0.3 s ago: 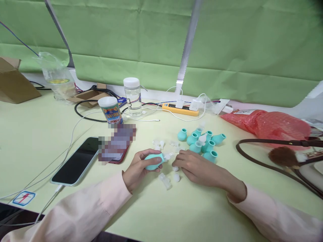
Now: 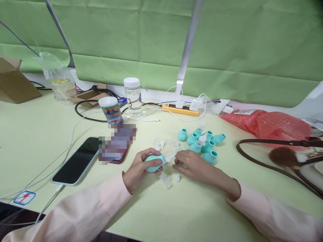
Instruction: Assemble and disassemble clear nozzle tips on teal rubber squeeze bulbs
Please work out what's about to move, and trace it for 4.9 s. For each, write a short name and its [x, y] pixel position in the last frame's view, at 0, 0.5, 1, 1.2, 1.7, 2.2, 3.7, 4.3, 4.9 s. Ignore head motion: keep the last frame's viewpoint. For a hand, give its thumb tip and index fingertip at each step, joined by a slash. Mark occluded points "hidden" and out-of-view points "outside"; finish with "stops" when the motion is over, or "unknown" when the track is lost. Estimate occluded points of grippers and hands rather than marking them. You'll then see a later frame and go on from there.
teal rubber squeeze bulb: [153, 163] [152, 165] [152, 170] [152, 171] [152, 171] [153, 173] [224, 155] [221, 155] [221, 154]
white pointed nozzle tip: hidden [181, 165] [175, 159] [174, 159] [174, 160] [175, 164] [234, 146] [230, 145] [232, 145]
left hand: [163, 162]/[161, 157] [165, 163]/[165, 161] [165, 165]/[166, 164] [167, 166]/[167, 166] [167, 167]/[167, 167] [170, 171]/[170, 171] [170, 189]/[176, 171] [167, 189]/[170, 178] [156, 157]/[163, 154]
right hand: [175, 165]/[178, 168] [182, 167]/[180, 168] [181, 161]/[180, 157] [181, 160]/[180, 157] [179, 160]/[178, 157] [180, 169]/[178, 161] [236, 142]/[239, 146] [232, 141]/[232, 142] [175, 186]/[171, 174]

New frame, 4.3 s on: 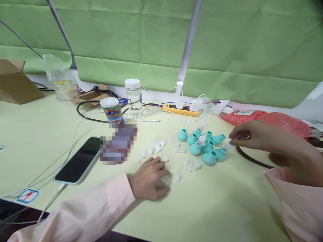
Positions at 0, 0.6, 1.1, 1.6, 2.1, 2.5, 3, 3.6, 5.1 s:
clear plastic nozzle connector: [166, 180] [166, 180] [167, 172] [169, 165] [171, 165] [170, 164] [170, 166] [171, 166] [165, 169]
left hand: [168, 189]/[171, 177] [157, 157]/[163, 153] [156, 159]/[159, 159] [155, 158]/[154, 159] [153, 159]/[151, 162] [163, 163]/[165, 163] [166, 168]/[170, 167] [165, 174]/[175, 164] [166, 170]/[167, 174]
right hand: [231, 141]/[232, 142] [175, 185]/[171, 173] [174, 181]/[166, 183] [171, 172]/[168, 160] [172, 168]/[170, 158] [172, 167]/[170, 156] [173, 169]/[169, 158] [173, 167]/[174, 161] [201, 163]/[200, 158]

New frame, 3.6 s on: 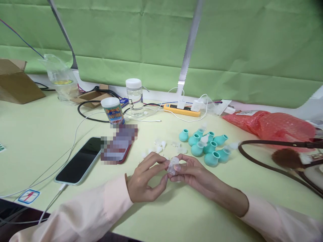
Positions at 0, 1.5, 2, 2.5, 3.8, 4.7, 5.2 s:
teal rubber squeeze bulb: [211, 159] [211, 159] hidden hidden [187, 173] [184, 172] [192, 160]
clear plastic nozzle connector: [173, 167] [167, 170] [169, 168] [169, 168] [167, 169] [168, 173] [178, 157]
left hand: [166, 175]/[177, 166] [168, 171]/[169, 175] [168, 176]/[173, 168] [168, 172]/[171, 170] [169, 172]/[168, 168] [172, 181]/[172, 172] [147, 153]/[151, 150]
right hand: [175, 169]/[176, 162] [203, 164]/[202, 159] unknown

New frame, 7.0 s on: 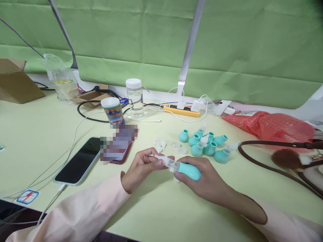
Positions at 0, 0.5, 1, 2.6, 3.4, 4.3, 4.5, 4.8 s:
teal rubber squeeze bulb: [190, 171] [187, 174] [187, 174] [206, 161] hidden [191, 156] stops
clear plastic nozzle connector: [174, 166] [172, 168] [172, 169] [212, 156] hidden [195, 150] stops
white pointed nozzle tip: [163, 160] [163, 162] [163, 162] [218, 152] hidden [199, 146] [200, 148] [198, 146]
clear plastic nozzle connector: [192, 182] [192, 182] [192, 182] [192, 182] [192, 182] [192, 182] [192, 182] [186, 178]
left hand: [165, 162]/[161, 161] [165, 164]/[160, 164] [166, 166]/[160, 165] [158, 164]/[159, 163] [159, 164]/[158, 163] [159, 164]/[158, 164] [160, 164]/[160, 164] [163, 163]/[165, 163]
right hand: [176, 173]/[176, 170] [173, 175]/[178, 180] [172, 174]/[176, 180] [217, 154]/[211, 147] [186, 163]/[182, 165] [202, 154]/[200, 149] [202, 157]/[207, 156] [189, 181]/[189, 183]

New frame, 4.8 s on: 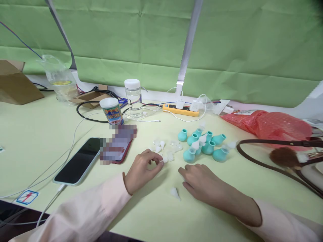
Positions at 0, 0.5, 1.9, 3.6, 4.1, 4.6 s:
teal rubber squeeze bulb: [208, 148] [208, 148] [208, 148] [208, 148] [207, 148] [195, 155]
clear plastic nozzle connector: [184, 177] [172, 170] [172, 169] [163, 165] [163, 165] [162, 162]
left hand: [161, 163]/[163, 162] [165, 167]/[168, 165] [165, 170]/[173, 165] [165, 170]/[168, 162] [164, 169]/[169, 160] [163, 168]/[167, 158]
right hand: [188, 180]/[187, 182] [173, 161]/[170, 164] [172, 164]/[167, 162] [211, 150]/[213, 155] [212, 145]/[213, 148] unknown

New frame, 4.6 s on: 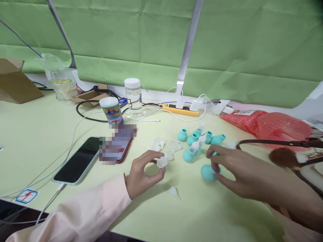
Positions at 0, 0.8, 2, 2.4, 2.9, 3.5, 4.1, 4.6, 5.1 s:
teal rubber squeeze bulb: [195, 155] [172, 168] [177, 161] [175, 163] [177, 164] [182, 153] [181, 165] [181, 179] [183, 182]
clear plastic nozzle connector: [162, 162] [164, 161] [160, 158] [159, 158] [159, 161] [165, 147] [175, 157] [169, 165] [170, 169]
white pointed nozzle tip: [174, 192] [174, 192] [174, 192] [174, 192] [174, 192] [174, 192] [172, 189] [162, 158] [163, 162]
left hand: [162, 168]/[167, 158] [165, 160]/[162, 156] [160, 155]/[160, 159] [162, 157]/[161, 161] [163, 162]/[163, 164] [165, 185]/[170, 168] [173, 190]/[175, 186] [162, 157]/[165, 155] [164, 161]/[167, 160]

